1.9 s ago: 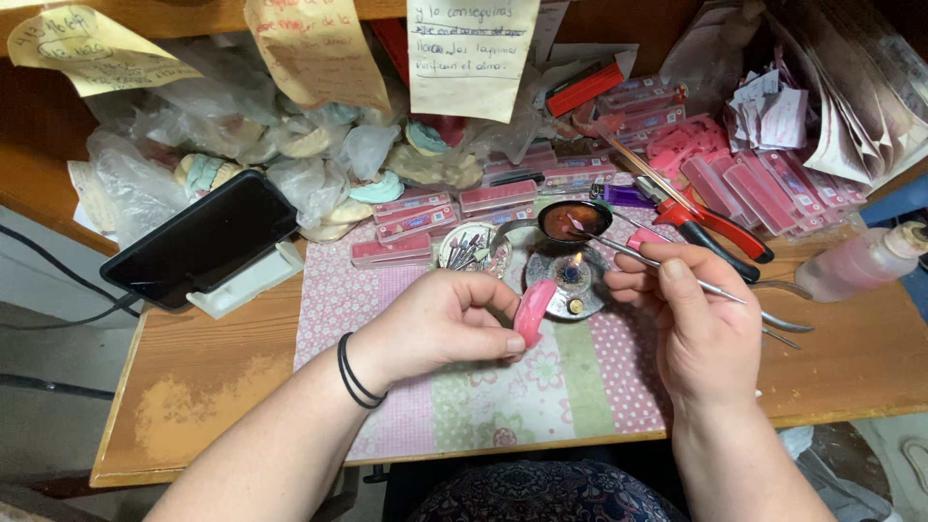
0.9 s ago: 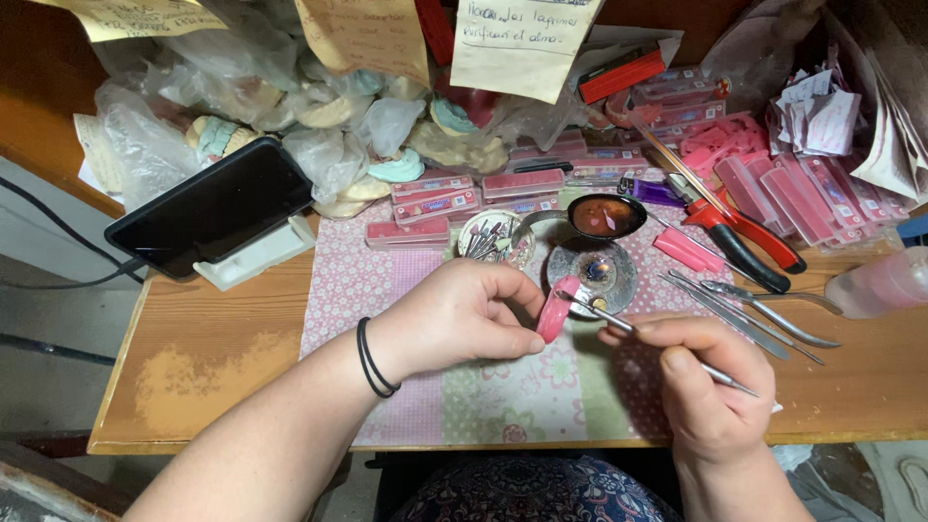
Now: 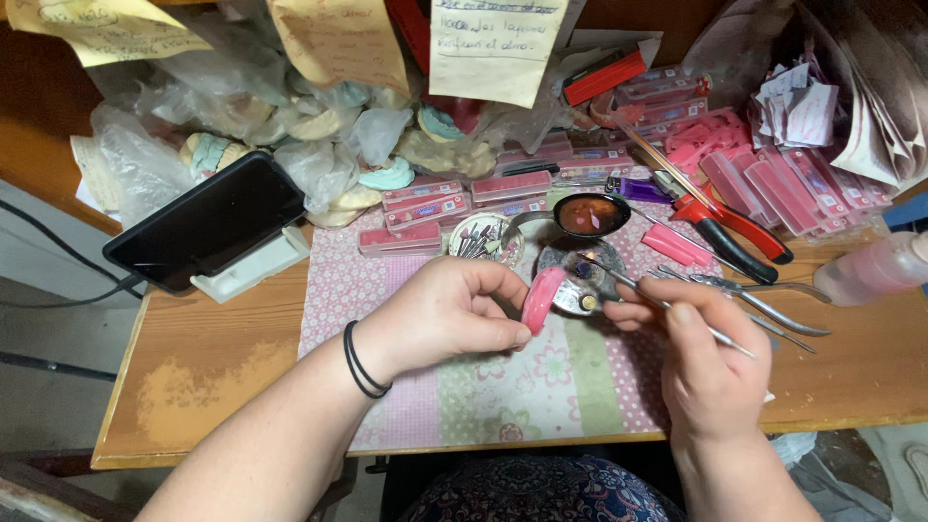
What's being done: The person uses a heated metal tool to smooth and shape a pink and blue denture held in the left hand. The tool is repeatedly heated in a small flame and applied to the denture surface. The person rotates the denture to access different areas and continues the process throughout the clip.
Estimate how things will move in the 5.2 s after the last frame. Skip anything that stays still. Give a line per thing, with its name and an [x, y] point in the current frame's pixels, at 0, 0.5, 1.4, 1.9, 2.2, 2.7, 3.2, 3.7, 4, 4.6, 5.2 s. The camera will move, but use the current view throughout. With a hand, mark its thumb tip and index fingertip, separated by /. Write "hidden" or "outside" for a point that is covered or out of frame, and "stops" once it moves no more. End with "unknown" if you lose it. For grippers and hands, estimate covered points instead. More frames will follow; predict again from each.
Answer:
metal wax sculpting tool: [664, 304] [675, 307] [669, 309] [669, 310] [670, 310] [673, 310] [632, 353] [631, 357] [629, 356] [625, 363] [640, 347]
right hand: [674, 302]/[645, 287] [674, 298]/[653, 286] [676, 303]/[644, 291] [674, 303]/[644, 292] [675, 302]/[644, 291] [677, 304]/[646, 291] [641, 363]/[600, 342] [634, 364]/[594, 346] [635, 364]/[596, 350] [633, 372]/[592, 355] [648, 355]/[610, 332]

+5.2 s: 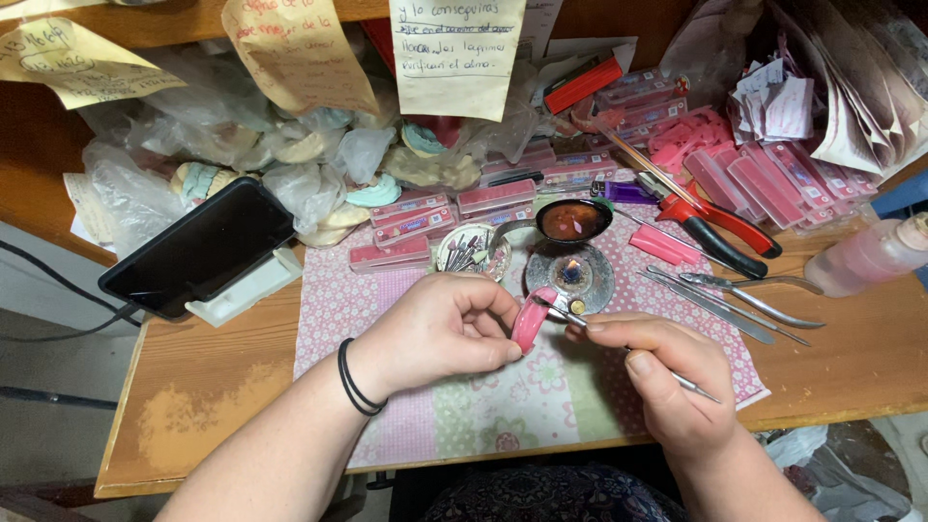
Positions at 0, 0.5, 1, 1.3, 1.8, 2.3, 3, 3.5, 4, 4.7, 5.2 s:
pink wax denture: [531, 320] [532, 320] [532, 319] [532, 317] [531, 315] [531, 314] [532, 316] [532, 313] [522, 293] [523, 294] [529, 304]
metal wax sculpting tool: [626, 349] [629, 354] [623, 362] [643, 346] [627, 356] [619, 371] [622, 354] [629, 340] [688, 270] [693, 310] [647, 306]
left hand: [519, 355]/[520, 335] [520, 357]/[520, 339] [520, 354]/[523, 336] [523, 355]/[525, 336] [523, 351]/[516, 336] [520, 352]/[522, 332] [521, 352]/[518, 336] [520, 352]/[519, 330] [514, 334]/[513, 309] [513, 337]/[510, 313] [517, 347]/[520, 323]
right hand: [633, 357]/[597, 336] [633, 360]/[596, 341] [630, 375]/[591, 349] [647, 356]/[609, 326] [638, 373]/[603, 343] [631, 391]/[590, 359] [633, 371]/[598, 336] [636, 354]/[607, 317] [680, 269]/[661, 245] [676, 305]/[664, 287] [645, 306]/[620, 288]

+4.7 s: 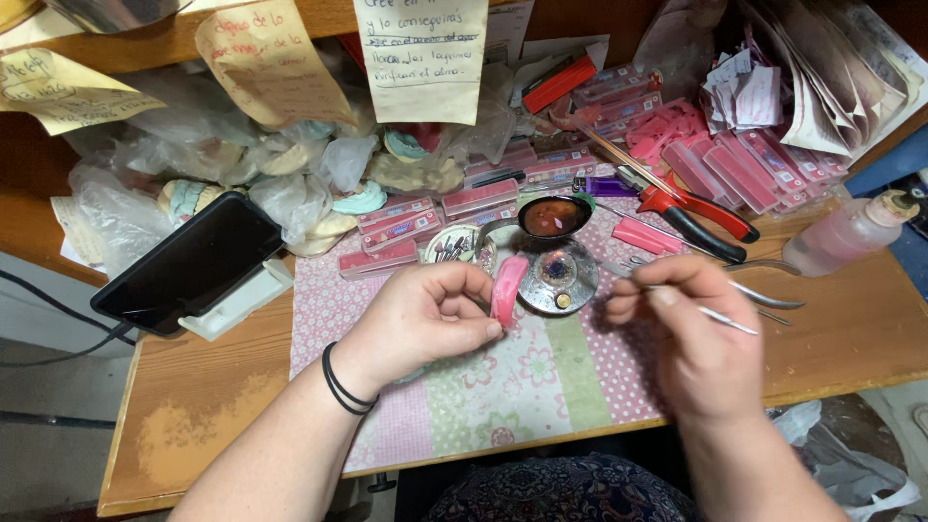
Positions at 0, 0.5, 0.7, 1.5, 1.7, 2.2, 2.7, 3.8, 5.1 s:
pink wax denture: [508, 290] [514, 299] [514, 299] [517, 316] [516, 317] [515, 315] [515, 314] [515, 308] [517, 306]
metal wax sculpting tool: [671, 296] [629, 295] [631, 297] [637, 298] [639, 299] [638, 300] [639, 301] [607, 353] [604, 355]
left hand: [500, 332]/[496, 309] [504, 342]/[506, 319] stops
right hand: [654, 293]/[642, 275] [626, 295]/[602, 280] [629, 296]/[605, 280] [639, 298]/[616, 282] [639, 299]/[616, 282] [642, 299]/[617, 283] [643, 300]/[618, 284] [615, 363]/[579, 341] [615, 371]/[576, 345]

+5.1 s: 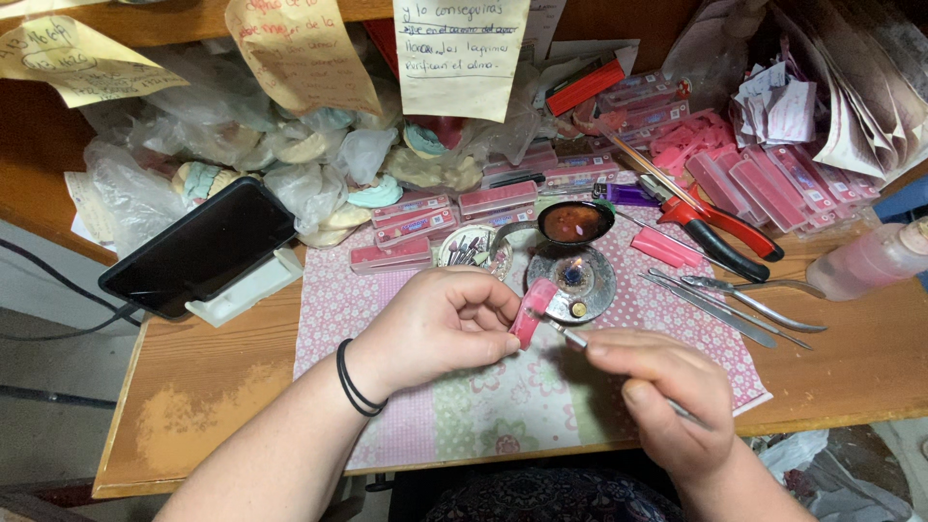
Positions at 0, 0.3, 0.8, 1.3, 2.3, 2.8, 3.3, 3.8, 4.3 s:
metal wax sculpting tool: [621, 368] [619, 368] [622, 362] [627, 376] [623, 352] [641, 324] [686, 271] [653, 302] [655, 309]
right hand: [632, 386]/[591, 356] [631, 385]/[594, 356] [631, 381]/[596, 350] [628, 385]/[589, 357] [637, 376]/[606, 335] [652, 343]/[626, 310] [681, 271]/[668, 256] [658, 299]/[629, 282] [653, 307]/[633, 289]

